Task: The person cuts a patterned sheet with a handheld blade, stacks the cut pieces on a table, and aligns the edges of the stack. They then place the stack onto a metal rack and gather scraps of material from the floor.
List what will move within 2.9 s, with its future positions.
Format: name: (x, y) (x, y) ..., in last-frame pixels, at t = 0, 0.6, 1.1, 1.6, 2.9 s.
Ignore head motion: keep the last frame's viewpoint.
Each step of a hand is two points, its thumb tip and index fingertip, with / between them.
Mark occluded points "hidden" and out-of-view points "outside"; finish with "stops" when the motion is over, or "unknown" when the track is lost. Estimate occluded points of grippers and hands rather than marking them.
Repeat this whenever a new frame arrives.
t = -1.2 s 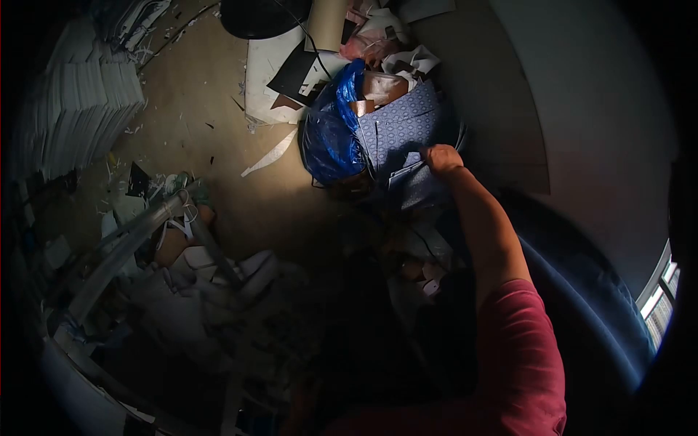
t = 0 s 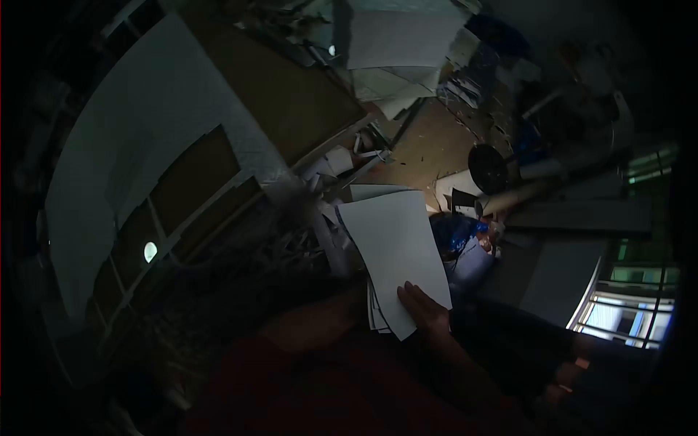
stack of white cut sheets: (395, 256) (240, 374) (214, 417) (246, 408) hidden
left hand: (395, 260)/(414, 265) (225, 383)/(235, 362) (237, 427)/(236, 421) (259, 417)/(262, 421) (179, 413)/(183, 414)
right hand: (411, 307)/(402, 291) (272, 364)/(256, 377) (231, 424)/(226, 428) (238, 389)/(236, 392) (208, 362)/(213, 357)

